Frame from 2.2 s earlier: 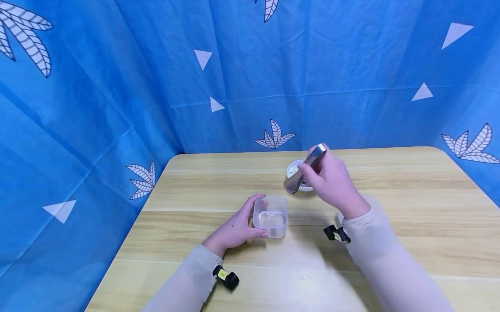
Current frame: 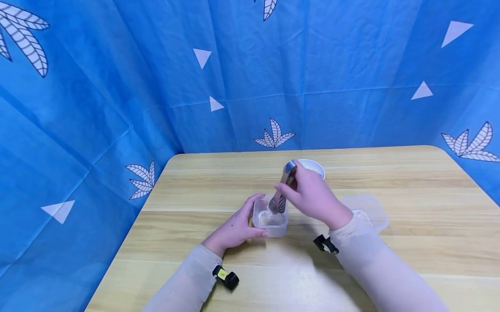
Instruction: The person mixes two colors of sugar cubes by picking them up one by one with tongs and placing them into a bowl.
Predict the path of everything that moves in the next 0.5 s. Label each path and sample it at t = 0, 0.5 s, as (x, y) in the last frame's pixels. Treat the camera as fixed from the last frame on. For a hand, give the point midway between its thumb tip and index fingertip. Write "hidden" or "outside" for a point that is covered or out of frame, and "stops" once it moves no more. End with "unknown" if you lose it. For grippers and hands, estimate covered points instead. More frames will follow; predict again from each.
metal tongs: (283, 186) (327, 156)
right hand: (278, 184) (324, 150)

